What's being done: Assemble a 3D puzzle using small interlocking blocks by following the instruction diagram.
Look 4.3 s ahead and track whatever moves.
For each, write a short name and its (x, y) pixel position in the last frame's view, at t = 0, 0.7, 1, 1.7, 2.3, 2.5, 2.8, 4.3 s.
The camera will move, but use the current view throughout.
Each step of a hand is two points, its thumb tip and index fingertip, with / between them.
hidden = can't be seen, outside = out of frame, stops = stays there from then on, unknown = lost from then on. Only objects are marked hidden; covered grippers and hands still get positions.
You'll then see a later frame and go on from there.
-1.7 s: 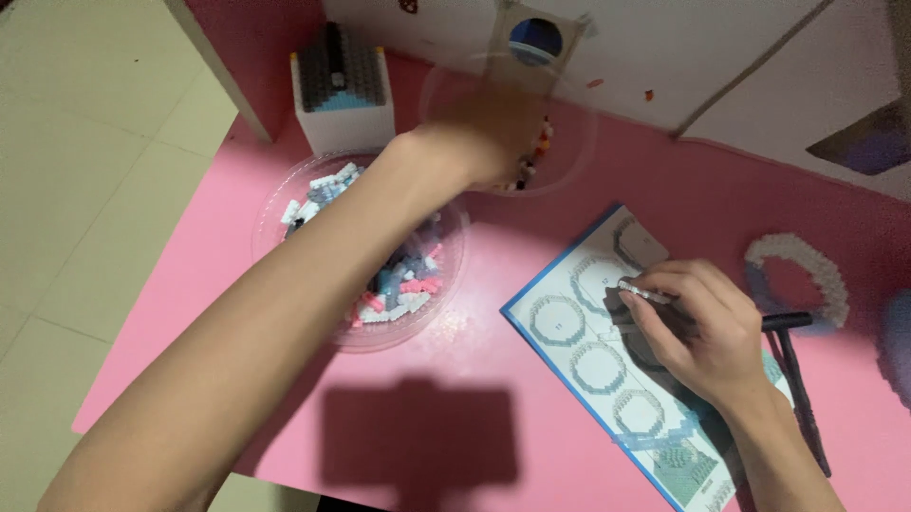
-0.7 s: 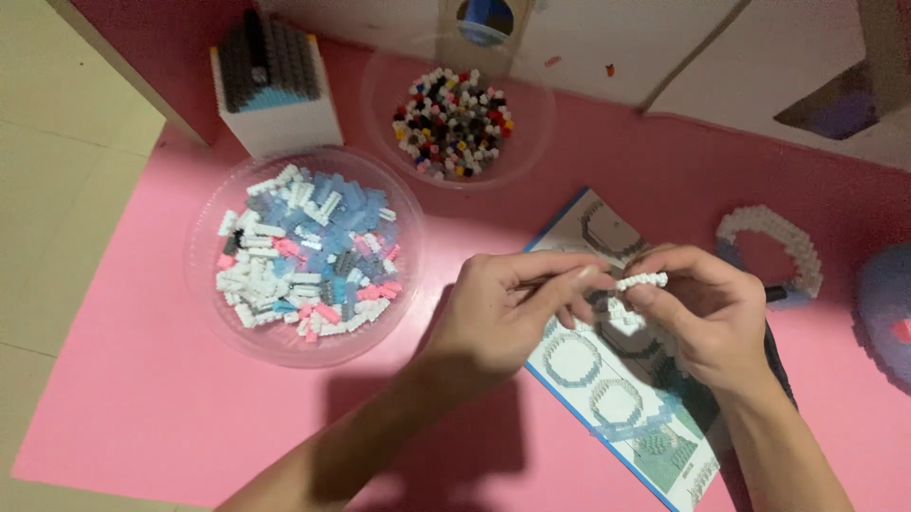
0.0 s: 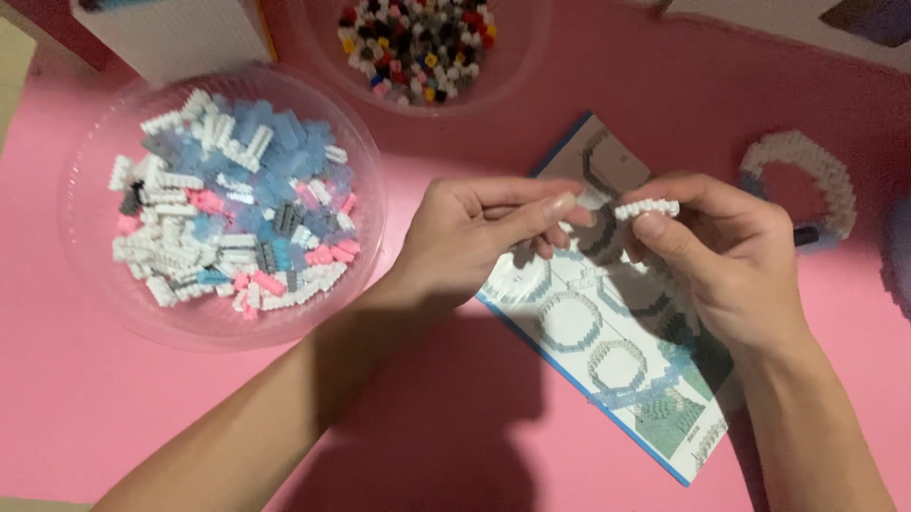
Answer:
white zigzag block strip: (645, 212) (625, 224) (626, 227) (618, 246) (617, 244) (615, 245) (614, 240) (641, 246)
tiny white block: (581, 203) (583, 210) (582, 220) (585, 253) (583, 254) (582, 254) (581, 252) hidden
left hand: (564, 207)/(583, 190) (574, 216)/(588, 199) (574, 215)/(587, 226) (586, 242)/(588, 266) (581, 244)/(586, 261) (579, 243)/(585, 258) (577, 243)/(585, 257) (254, 277)/(242, 267)
right hand: (639, 220)/(630, 205) (620, 241)/(627, 217) (619, 241)/(619, 222) (611, 261)/(614, 249) (610, 257)/(617, 246) (610, 258)/(616, 246) (604, 253)/(613, 241) (633, 249)/(628, 231)

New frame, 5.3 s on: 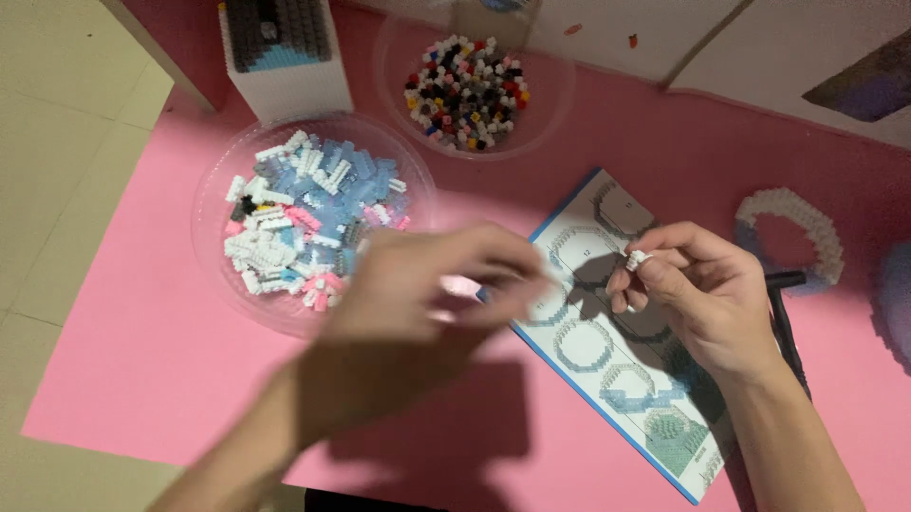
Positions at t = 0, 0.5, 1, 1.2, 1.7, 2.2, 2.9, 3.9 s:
white zigzag block strip: (636, 262) (651, 255) (626, 265) (624, 266) (622, 268) (619, 264) stops
short white block piece: (548, 282) (602, 246) (605, 256) stops
left hand: (541, 292)/(551, 282) (600, 264)/(597, 246) (593, 251)/(610, 269) (597, 250)/(602, 287) (597, 250)/(607, 280) (596, 248)/(608, 278) (591, 248)/(600, 280) (592, 255)/(607, 264)
right hand: (646, 266)/(634, 254) (660, 260)/(650, 250) (636, 266)/(630, 260) (633, 267)/(629, 262) (632, 272)/(629, 261) (628, 265)/(626, 262) (622, 265)/(623, 258) (609, 258)/(614, 257)

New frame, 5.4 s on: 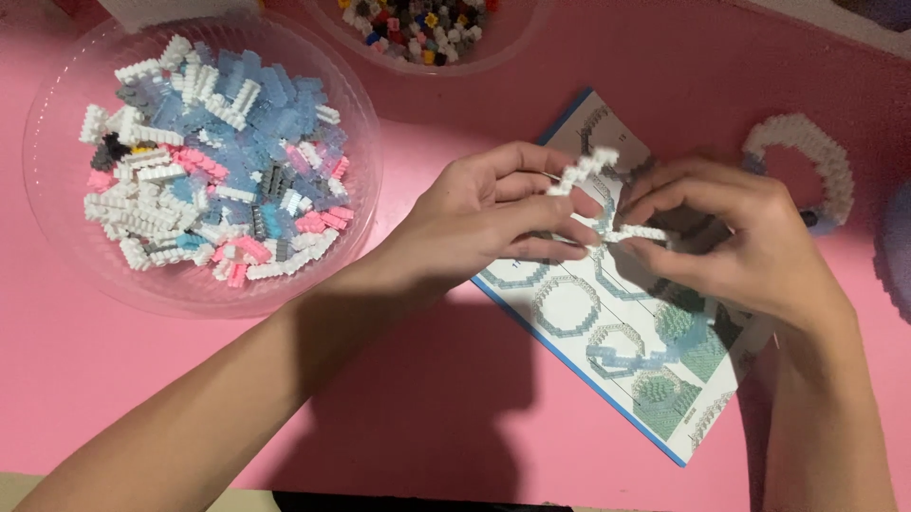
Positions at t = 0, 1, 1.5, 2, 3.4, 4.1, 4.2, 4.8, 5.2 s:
white zigzag block strip: (581, 171) (569, 230) (580, 243) (575, 247) (520, 277) (523, 276) (522, 276) hidden hidden
blue and white block arc: (680, 341) (667, 336) (652, 333) (651, 342) (632, 341) (634, 336) (636, 334) (659, 335) (666, 317)
left hand: (577, 201)/(582, 171) (577, 222)/(592, 218) (581, 240)/(599, 245) (585, 241)/(599, 253) (581, 240)/(595, 262) (587, 238)/(600, 261) (588, 237)/(602, 255) (584, 236)/(599, 241) (592, 222)/(605, 216)
right hand: (625, 243)/(631, 228) (627, 251)/(619, 237) (627, 240)/(620, 234) (621, 240)/(615, 237) (608, 240)/(610, 243) (603, 239)/(611, 243) (607, 237)/(613, 242) (618, 240)/(622, 262) (627, 220)/(630, 229)

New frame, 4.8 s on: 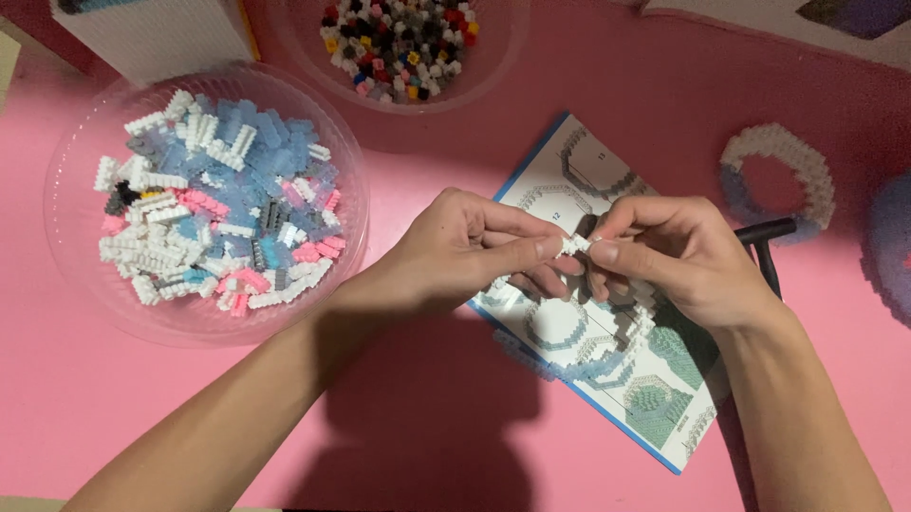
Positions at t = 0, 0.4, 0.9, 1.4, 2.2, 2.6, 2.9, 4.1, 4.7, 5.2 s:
blue and white block arc: (633, 338) (640, 323) (654, 356) (648, 387) (659, 384) (642, 378) stops
left hand: (555, 247)/(574, 251) (560, 234)/(577, 226) (573, 237)/(565, 281) (564, 256)/(560, 236) (566, 281)/(590, 250) (561, 312)/(581, 260) (552, 307)/(574, 260) (563, 379)/(577, 239) (567, 371)/(558, 285) (574, 363)/(570, 268)
right hand: (591, 249)/(598, 270) (599, 230)/(604, 238) (602, 262)/(606, 277) (563, 278)/(569, 248) (588, 248)/(598, 245) (607, 217)/(613, 222) (608, 219)/(613, 223) (596, 217)/(610, 222) (500, 113)/(526, 111) (314, 227)/(317, 200)

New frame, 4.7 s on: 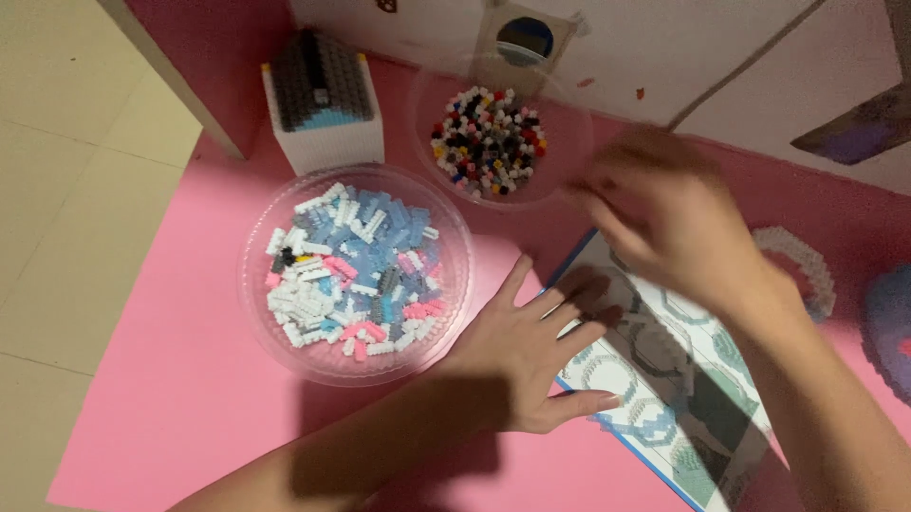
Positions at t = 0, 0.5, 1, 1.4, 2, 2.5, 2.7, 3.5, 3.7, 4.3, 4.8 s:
left hand: (612, 401)/(597, 331) (614, 398)/(605, 318) (619, 399)/(598, 314) (616, 394)/(599, 322) (623, 390)/(634, 309) (605, 367)/(615, 328) (600, 368)/(611, 332) (601, 370)/(605, 334) (602, 372)/(605, 335) (604, 372)/(605, 337) (582, 370)/(614, 334)
right hand: (564, 193)/(581, 193) (413, 269)/(414, 249) (422, 277)/(428, 262) (436, 262)/(439, 257) (531, 141)/(524, 128) (534, 154)/(517, 146) (508, 183)/(499, 167) (510, 125)/(508, 121) (551, 118)/(521, 128) (519, 126)/(534, 133) (563, 174)/(574, 170)

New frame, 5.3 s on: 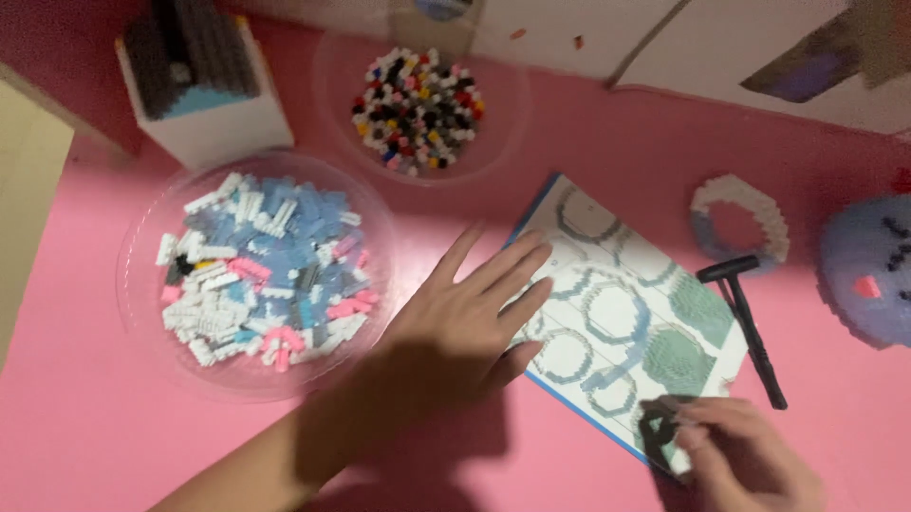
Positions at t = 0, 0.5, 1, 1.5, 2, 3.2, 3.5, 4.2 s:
blue and white block arc: (635, 350) (610, 296) (471, 359) (479, 402) (485, 422) (478, 441) (484, 449) (522, 461)
tiny bluish block: (675, 418) (612, 359) (564, 316) (681, 389) (647, 407) (642, 398) (645, 398) (554, 388)
left hand: (536, 344)/(544, 285) (557, 378)/(542, 329) (574, 447)/(560, 444) (498, 431)/(507, 343) (451, 429)/(490, 345) (512, 489)/(467, 393) (514, 496)/(474, 400) (545, 466)/(530, 386)
right hand: (685, 429)/(683, 417) (619, 371)/(623, 361) (573, 327)/(566, 315) (684, 399)/(684, 385) (652, 417)/(656, 410) (649, 410)/(648, 394) (648, 409)/(649, 400) (558, 398)/(563, 390)

